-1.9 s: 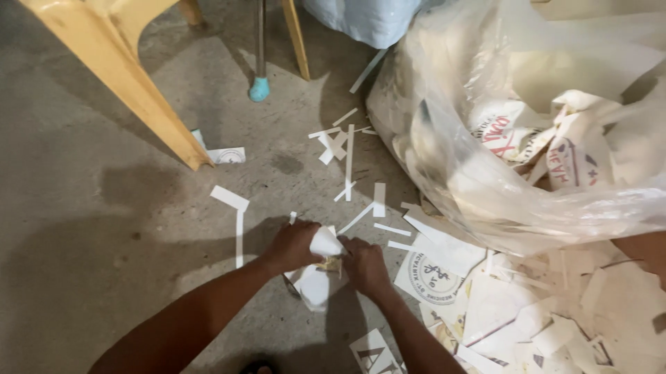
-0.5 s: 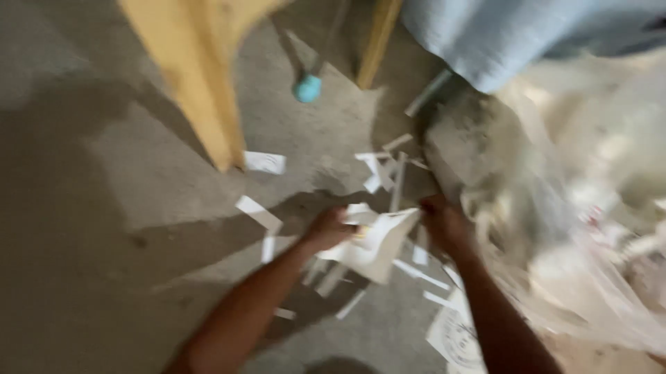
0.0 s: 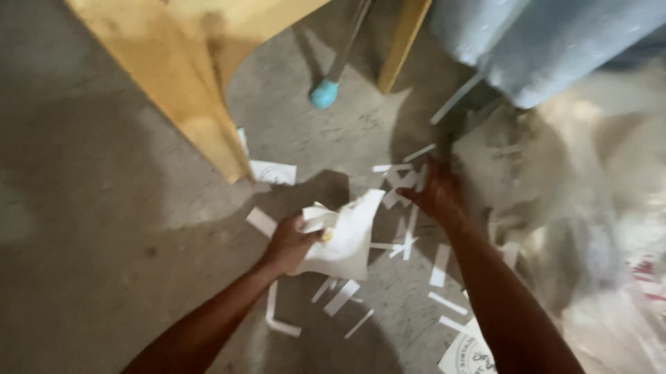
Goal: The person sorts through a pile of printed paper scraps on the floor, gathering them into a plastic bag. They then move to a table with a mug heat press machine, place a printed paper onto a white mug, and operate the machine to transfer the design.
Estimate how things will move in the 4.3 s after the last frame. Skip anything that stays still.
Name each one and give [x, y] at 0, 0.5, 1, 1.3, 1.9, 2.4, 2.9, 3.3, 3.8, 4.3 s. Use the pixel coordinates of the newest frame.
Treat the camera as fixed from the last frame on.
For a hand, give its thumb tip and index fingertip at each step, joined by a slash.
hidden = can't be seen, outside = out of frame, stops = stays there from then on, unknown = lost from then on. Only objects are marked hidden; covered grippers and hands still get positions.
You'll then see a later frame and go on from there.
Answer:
bundle of white printed paper scraps: [339, 237] [325, 246] [348, 253] [311, 230] [280, 219] [289, 223] [281, 216] [279, 221] [289, 223] [292, 223]
small paper scrap with round logo: [274, 173] [274, 173] [274, 173] [274, 173] [282, 137] [288, 202] hidden hidden hidden hidden
left hand: [322, 232]/[319, 226] [318, 245]/[313, 233] [337, 259]/[337, 237] [303, 230]/[307, 217] [268, 214]/[268, 188] [265, 220]/[275, 210] [261, 211]/[253, 179] [261, 215]/[259, 204] [272, 223]/[272, 212] [275, 223]/[275, 214]
right hand: [399, 192]/[420, 160] [405, 192]/[408, 173] [350, 220]/[345, 210] [302, 210]/[293, 197] [299, 163]/[295, 154] [321, 201]/[313, 204] [340, 208]/[337, 202] [343, 274]/[324, 247] [343, 271]/[327, 257] [343, 268]/[331, 260]

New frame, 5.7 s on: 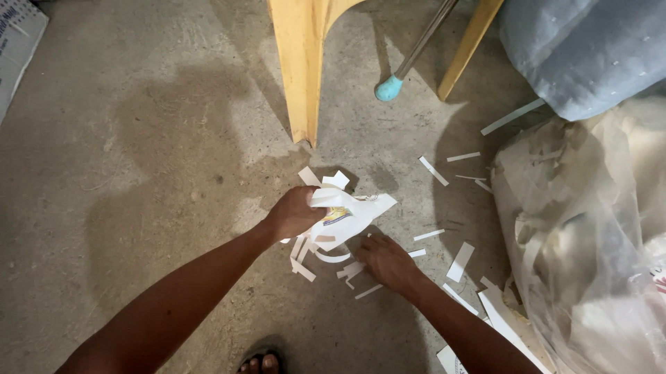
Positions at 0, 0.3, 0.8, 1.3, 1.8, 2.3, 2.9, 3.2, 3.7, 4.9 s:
bundle of white printed paper scraps: [343, 214] [342, 213] [353, 203] [303, 167] [304, 168] [306, 173] [309, 177] [308, 180] [302, 180] [322, 203]
left hand: [329, 211]/[327, 201] [328, 211]/[326, 201] [332, 197]/[338, 190] [289, 165]/[293, 154] [288, 161]/[291, 152] [291, 169]/[294, 157] [293, 173]/[296, 162] [295, 176]/[298, 164] [288, 177]/[290, 167] [305, 195]/[313, 188]
right hand: [367, 269]/[360, 256] [365, 264]/[362, 257] [361, 205]/[363, 189] [331, 203]/[326, 189] [330, 228]/[318, 221] [322, 230]/[324, 217] [321, 226]/[320, 217] [321, 224]/[319, 208] [345, 230]/[338, 215] [330, 206]/[330, 185]

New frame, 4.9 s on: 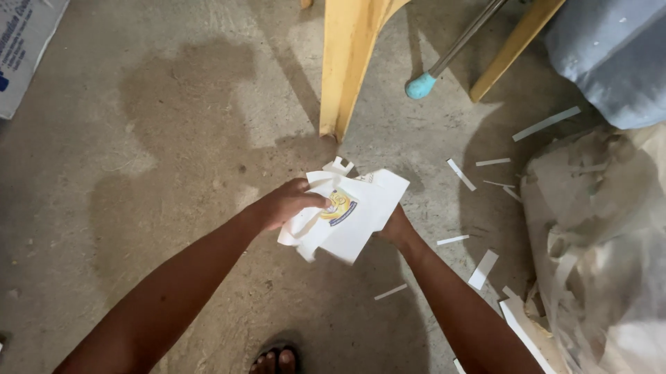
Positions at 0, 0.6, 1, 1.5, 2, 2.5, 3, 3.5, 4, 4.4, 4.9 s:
bundle of white printed paper scraps: [343, 212] [290, 143] [301, 164] [307, 173] [321, 180] [349, 178] [327, 159] [301, 150] [309, 174] [307, 183] [362, 177]
left hand: [328, 205]/[334, 196] [281, 151]/[287, 142] [279, 156]/[287, 153] [291, 170]/[296, 164] [305, 176]/[310, 171] [332, 172]/[340, 162] [309, 157]/[311, 147] [285, 151]/[286, 141] [297, 172]/[296, 156] [293, 180]/[291, 160] [348, 178]/[352, 152]
right hand: [350, 214]/[350, 191] [356, 183]/[353, 159] [357, 197]/[349, 162] [344, 188]/[340, 173] [350, 178]/[351, 172] [342, 170]/[344, 151] [347, 203]/[345, 183] [365, 210]/[361, 202] [344, 211]/[344, 205] [340, 212]/[340, 210] [374, 181]/[368, 172]

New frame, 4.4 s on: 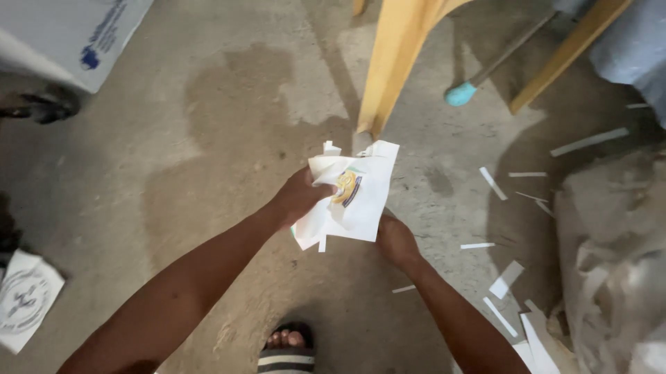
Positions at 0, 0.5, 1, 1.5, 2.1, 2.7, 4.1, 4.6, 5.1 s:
bundle of white printed paper scraps: [348, 193] [406, 197] [586, 260] outside hidden hidden hidden hidden hidden
clear plastic bag of paper waste: [614, 260] [614, 260] [614, 260] outside outside outside hidden hidden hidden
left hand: [336, 189]/[337, 170] [394, 196]/[400, 171] [576, 276]/[585, 264] outside outside outside unknown
right hand: [375, 226]/[374, 224] [418, 202]/[412, 191] [557, 306]/[621, 195] outside [631, 295]/[635, 260] outside unknown

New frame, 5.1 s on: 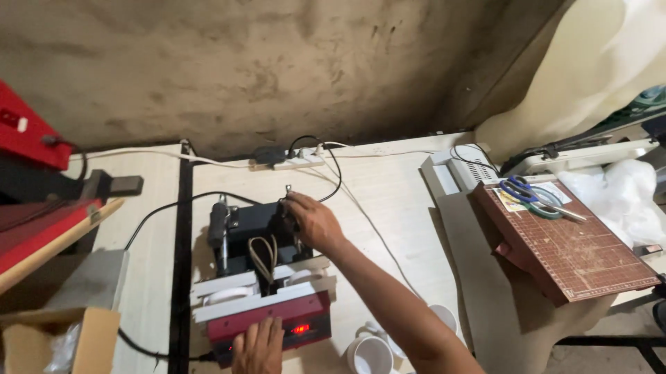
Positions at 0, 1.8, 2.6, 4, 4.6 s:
black mug press lever: [292, 215] [274, 184] [284, 185] stops
black mug press lever: [218, 223] [218, 223] [213, 230] [216, 149] [226, 190]
left hand: [280, 335]/[276, 317] [285, 331]/[281, 332] [237, 351]/[232, 344] [240, 340]/[234, 345] [237, 353]/[228, 337]
right hand: [289, 222]/[285, 202] [256, 181]/[241, 168] [190, 239]/[189, 221] [197, 152]/[215, 154] [278, 256]/[275, 255]

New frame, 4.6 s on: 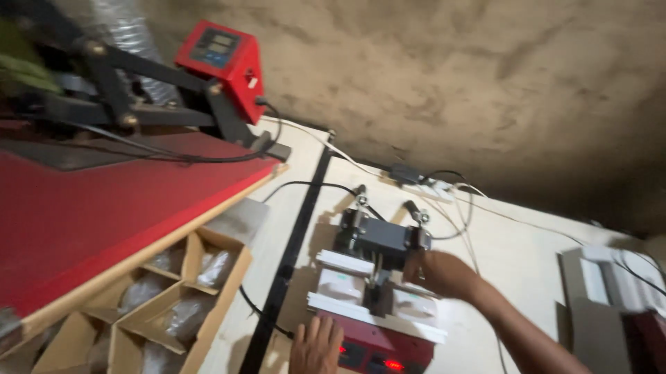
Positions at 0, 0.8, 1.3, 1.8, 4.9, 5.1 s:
white mug wrapped in transfer paper: [414, 305] [467, 325] [548, 251] [560, 251] stops
left hand: [339, 343]/[337, 325] [376, 366]/[362, 364] unknown
right hand: [409, 276]/[405, 273] [487, 316]/[489, 318] [561, 265]/[566, 272] [560, 268]/[562, 267] [618, 371]/outside outside

